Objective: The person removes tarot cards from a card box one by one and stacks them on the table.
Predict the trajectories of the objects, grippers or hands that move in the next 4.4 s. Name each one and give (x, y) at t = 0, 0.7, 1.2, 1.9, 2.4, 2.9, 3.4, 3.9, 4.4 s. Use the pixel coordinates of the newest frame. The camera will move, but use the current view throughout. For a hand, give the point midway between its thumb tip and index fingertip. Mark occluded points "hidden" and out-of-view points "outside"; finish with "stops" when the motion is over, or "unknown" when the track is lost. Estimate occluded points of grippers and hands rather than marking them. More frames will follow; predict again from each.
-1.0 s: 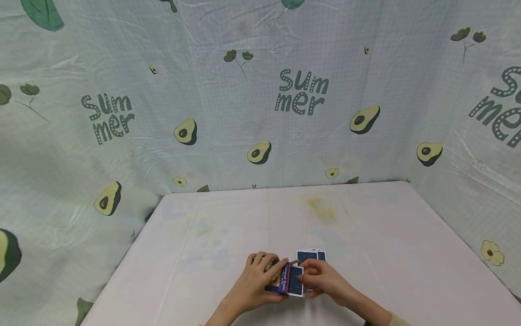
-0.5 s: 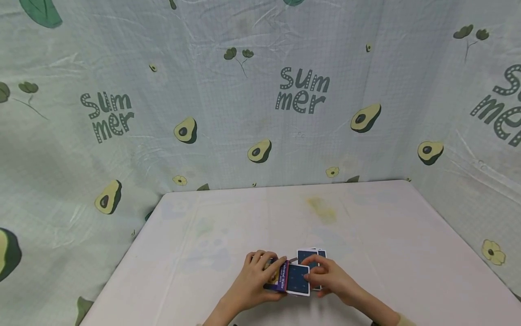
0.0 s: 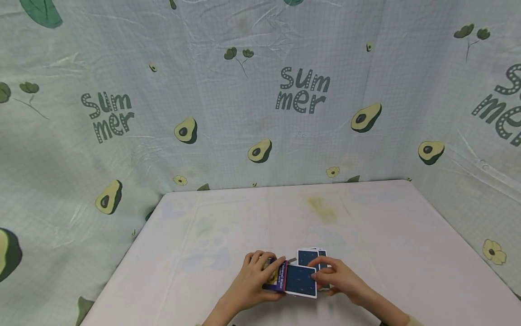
purple tarot card box: (274, 275) (274, 276) (270, 275) (265, 274) (262, 274) (258, 271) stops
blue-backed tarot card: (300, 281) (302, 281) (304, 282) (312, 280) (320, 276) (323, 272) (322, 265) (317, 266) (311, 268)
left hand: (283, 277) (282, 277) (278, 277) (272, 276) (268, 275) (265, 271) (263, 270) unknown
right hand: (306, 271) (313, 271) (317, 272) (327, 269) (334, 269) (338, 268) (332, 272) (326, 276) (320, 278)

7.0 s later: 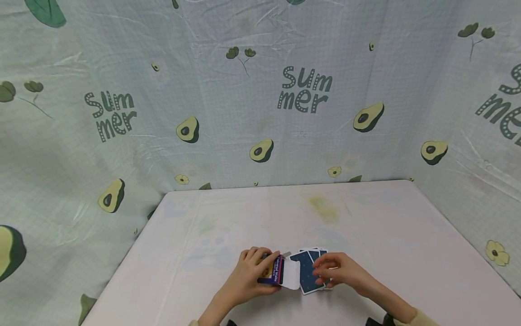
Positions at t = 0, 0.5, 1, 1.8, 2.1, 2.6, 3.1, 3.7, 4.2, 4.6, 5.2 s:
purple tarot card box: (270, 269) (272, 270) (271, 271) (276, 270) (278, 270) (280, 272) (279, 273) (276, 273) (273, 272) stops
left hand: (277, 271) (279, 271) (278, 271) (283, 271) (285, 272) (288, 274) (287, 275) (284, 276) (282, 275) stops
right hand: (311, 269) (302, 270) (297, 268) (291, 271) (290, 270) (290, 272) (291, 273) (294, 271) (302, 269) (307, 268) (315, 268)

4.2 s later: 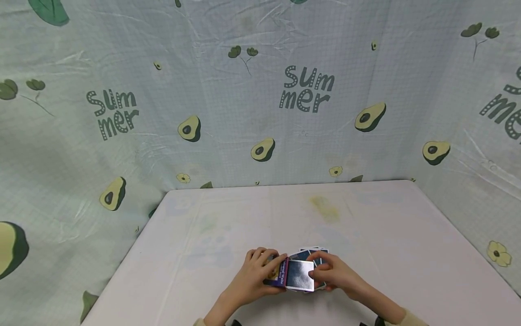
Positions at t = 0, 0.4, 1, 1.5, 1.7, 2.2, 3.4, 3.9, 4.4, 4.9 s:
purple tarot card box: (275, 271) (275, 272) (273, 271) (268, 267) (266, 266) (261, 266) hidden (257, 268) stops
blue-backed tarot card: (300, 275) (302, 276) (305, 277) (308, 275) (311, 274) (319, 271) (323, 261) (318, 265) stops
left hand: (283, 274) (283, 274) (280, 274) (276, 269) (274, 268) (270, 267) unknown
right hand: (304, 268) (309, 267) (317, 267) (323, 265) (326, 265) (334, 263) (330, 270) (325, 275) stops

